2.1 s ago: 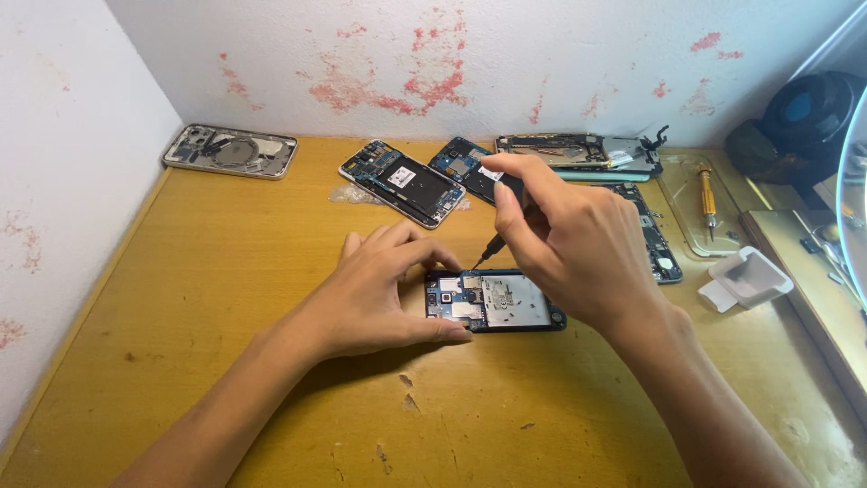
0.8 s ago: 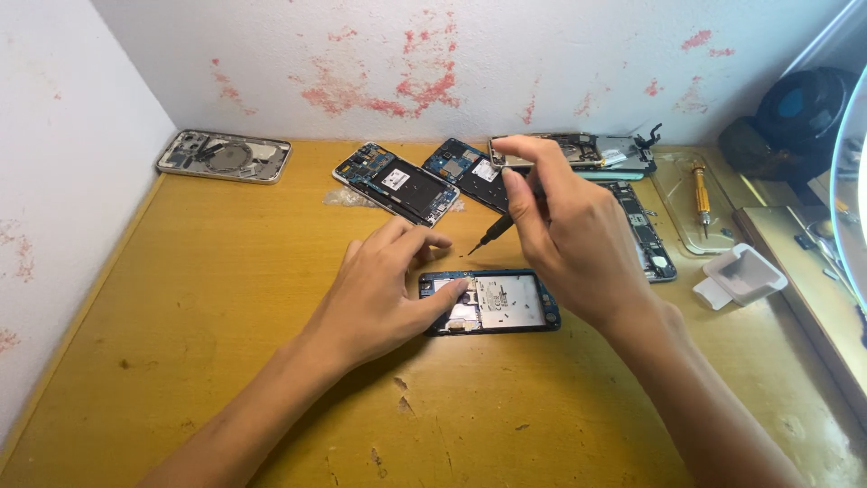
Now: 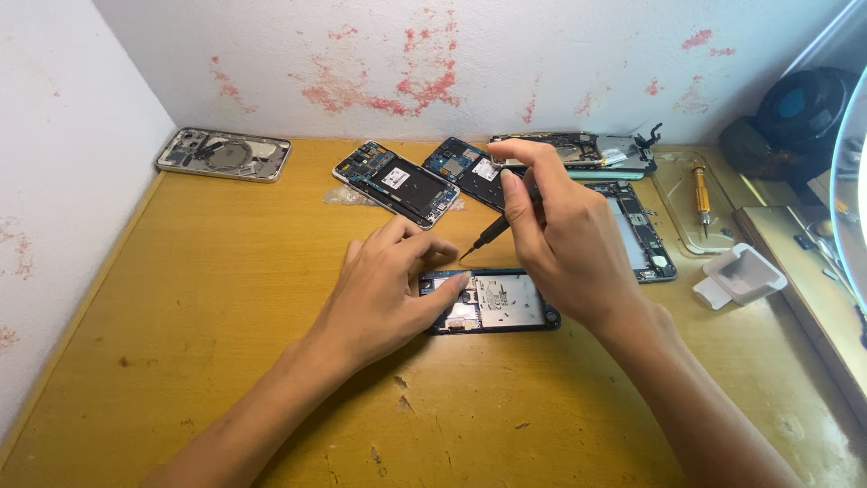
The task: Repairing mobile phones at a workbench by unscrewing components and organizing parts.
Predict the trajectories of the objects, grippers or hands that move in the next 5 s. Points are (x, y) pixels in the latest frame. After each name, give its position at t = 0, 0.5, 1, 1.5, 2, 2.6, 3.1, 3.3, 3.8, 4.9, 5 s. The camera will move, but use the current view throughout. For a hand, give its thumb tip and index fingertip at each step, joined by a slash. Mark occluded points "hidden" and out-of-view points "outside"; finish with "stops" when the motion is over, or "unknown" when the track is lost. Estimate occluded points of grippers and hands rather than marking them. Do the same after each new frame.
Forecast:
black precision screwdriver: (509, 217) (545, 223) (488, 237) (473, 245) (472, 247) (424, 228) (423, 241) (427, 240) stops
left hand: (462, 287)/(450, 259) (499, 314)/(487, 300) (437, 331)/(415, 273) (438, 340)/(423, 278) (439, 340)/(422, 278) (439, 343)/(415, 275) stops
right hand: (508, 179)/(500, 150) (558, 153)/(541, 129) (490, 194)/(475, 178) (471, 204)/(455, 191) (469, 206)/(452, 195) (383, 192)/(392, 195) (412, 199)/(399, 171) (416, 200)/(400, 176) (417, 218)/(393, 170) (417, 209)/(404, 175) (409, 203)/(399, 176)

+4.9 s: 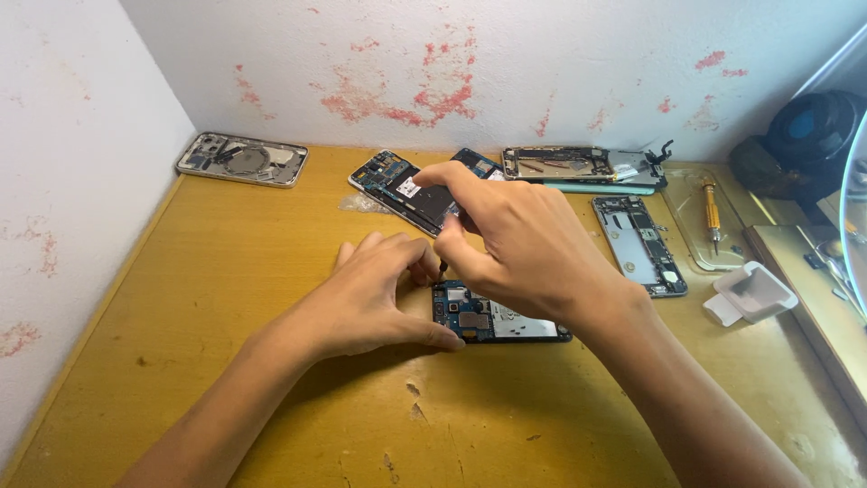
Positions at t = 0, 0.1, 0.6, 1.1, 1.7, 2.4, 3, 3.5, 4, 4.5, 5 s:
black precision screwdriver: (450, 241) (447, 242) (446, 234) (445, 240) (506, 213) (490, 209) (705, 117) (650, 277) (649, 398) (541, 380) (661, 205)
opened blue phone with silver plate: (500, 313) (498, 314) (498, 312) (497, 313) (429, 303) (432, 299) (358, 281) (308, 257) (272, 222) (255, 216) (258, 214)
opened silver iPhone chassis: (639, 244) (639, 244) (639, 244) (639, 244) (639, 244) (639, 244) (639, 244) (635, 247) (630, 344) (497, 362) (509, 350)
left hand: (452, 350)/(430, 284) (453, 351)/(430, 285) (450, 352)/(431, 282) (449, 350)/(428, 284) (384, 336)/(368, 272) (458, 309)/(446, 286) (367, 312)/(370, 248) (361, 289)/(317, 209) (323, 228)/(282, 176) (329, 221)/(295, 179) (497, 393)/(486, 314)
right hand: (439, 218)/(427, 184) (432, 211)/(422, 185) (431, 213)/(411, 177) (440, 217)/(419, 178) (498, 184)/(470, 154) (486, 177)/(458, 139) (682, 126)/(671, 104) (620, 279)/(641, 295) (609, 387)/(631, 394) (531, 422)/(525, 398) (633, 211)/(630, 185)

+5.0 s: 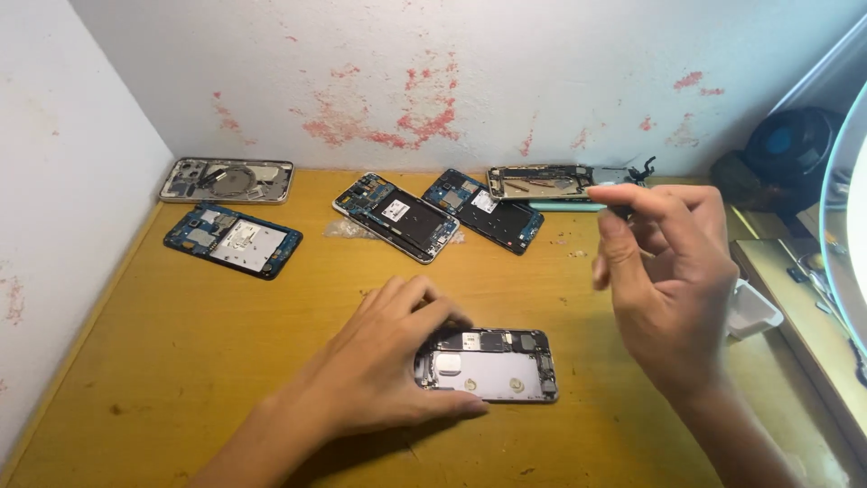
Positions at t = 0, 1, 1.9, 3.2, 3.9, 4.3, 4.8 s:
black precision screwdriver: (626, 217) (613, 307) (695, 221) (677, 195) (530, 254) (521, 263) (523, 267)
opened silver iPhone chassis: (486, 365) (469, 349) stops
left hand: (474, 411)/(462, 330) (466, 391)/(444, 319) (466, 390)/(442, 318) (466, 388)/(444, 316) (463, 330)/(450, 305) (458, 326)/(449, 313) (452, 323)/(446, 316)
right hand: (600, 223)/(596, 197) (638, 235)/(635, 276) (718, 169)/(715, 169) (658, 181)/(695, 157) (519, 239)/(545, 195) (507, 252)/(530, 204) (505, 255)/(530, 208)

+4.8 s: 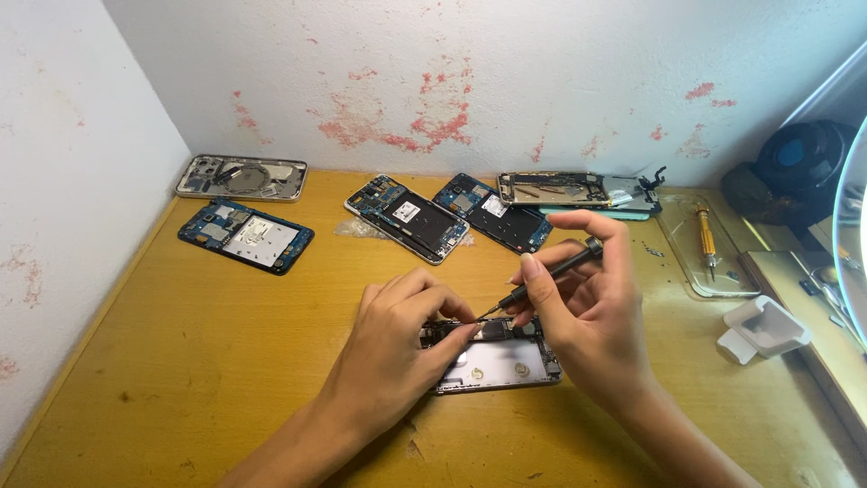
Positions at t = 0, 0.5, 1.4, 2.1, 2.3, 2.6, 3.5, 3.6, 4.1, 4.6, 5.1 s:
black precision screwdriver: (545, 279) (539, 280) (581, 273) (569, 282) (569, 286) (554, 286) (574, 265) (611, 237) (686, 222) (693, 216) (550, 268)
opened silver iPhone chassis: (493, 355) (493, 355) (490, 351) (472, 337) stops
left hand: (471, 334)/(465, 326) (469, 333)/(463, 325) (491, 390)/(469, 323) (474, 375)/(452, 311) (474, 376)/(451, 311) (471, 376)/(451, 312) (473, 378)/(452, 314) (473, 377)/(450, 310) (475, 376)/(453, 310) (476, 377)/(453, 310) (477, 354)/(467, 320)
right hand: (528, 266)/(554, 220) (521, 273)/(548, 228) (551, 258)/(583, 220) (541, 264)/(566, 242) (539, 270)/(551, 239) (545, 268)/(525, 220) (546, 278)/(559, 207) (585, 243)/(611, 188) (664, 216)/(702, 187) (671, 211)/(709, 181) (539, 264)/(561, 225)

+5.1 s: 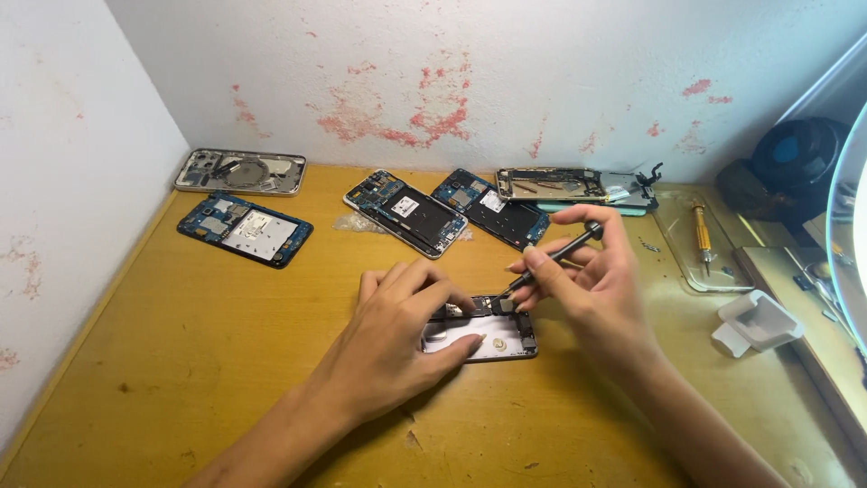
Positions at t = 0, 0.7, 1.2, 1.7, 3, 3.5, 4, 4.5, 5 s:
black precision screwdriver: (547, 262) (532, 273) (543, 269) (562, 279) (553, 275) (699, 212) (691, 212) (571, 251) (541, 273)
left hand: (474, 346)/(465, 312) (468, 338)/(457, 322) (486, 362)/(467, 306) (488, 374)/(469, 297) (485, 368)/(469, 296) (486, 370)/(466, 298) (487, 368)/(467, 297) (478, 341)/(468, 306) (472, 339)/(461, 323)
right hand: (536, 257)/(558, 219) (513, 277)/(535, 234) (518, 277)/(547, 228) (528, 272)/(548, 238) (530, 301)/(525, 214) (687, 206)/(733, 170) (668, 212)/(709, 182) (550, 250)/(592, 204) (514, 280)/(551, 230)

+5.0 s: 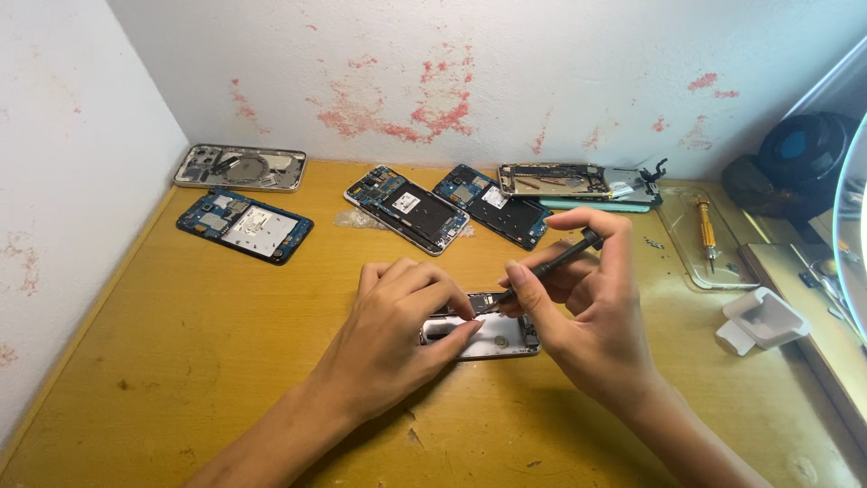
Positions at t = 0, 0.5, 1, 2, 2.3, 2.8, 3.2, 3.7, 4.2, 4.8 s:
black precision screwdriver: (545, 270) (541, 272) (560, 263) (565, 274) (553, 282) (549, 281) (700, 210) (700, 210) (692, 210) (546, 269)
left hand: (474, 336)/(462, 320) (470, 333)/(460, 317) (486, 358)/(470, 305) (490, 364)/(474, 302) (488, 365)/(473, 301) (487, 364)/(472, 302) (489, 353)/(473, 301) (486, 348)/(474, 301) (484, 339)/(474, 302) (479, 334)/(468, 312)
right hand: (516, 277)/(554, 225) (512, 280)/(552, 228) (525, 271)/(567, 210) (528, 273)/(561, 224) (553, 255)/(538, 217) (530, 295)/(527, 235) (675, 205)/(724, 163) (681, 209)/(724, 176) (672, 202)/(718, 165) (526, 268)/(555, 226)

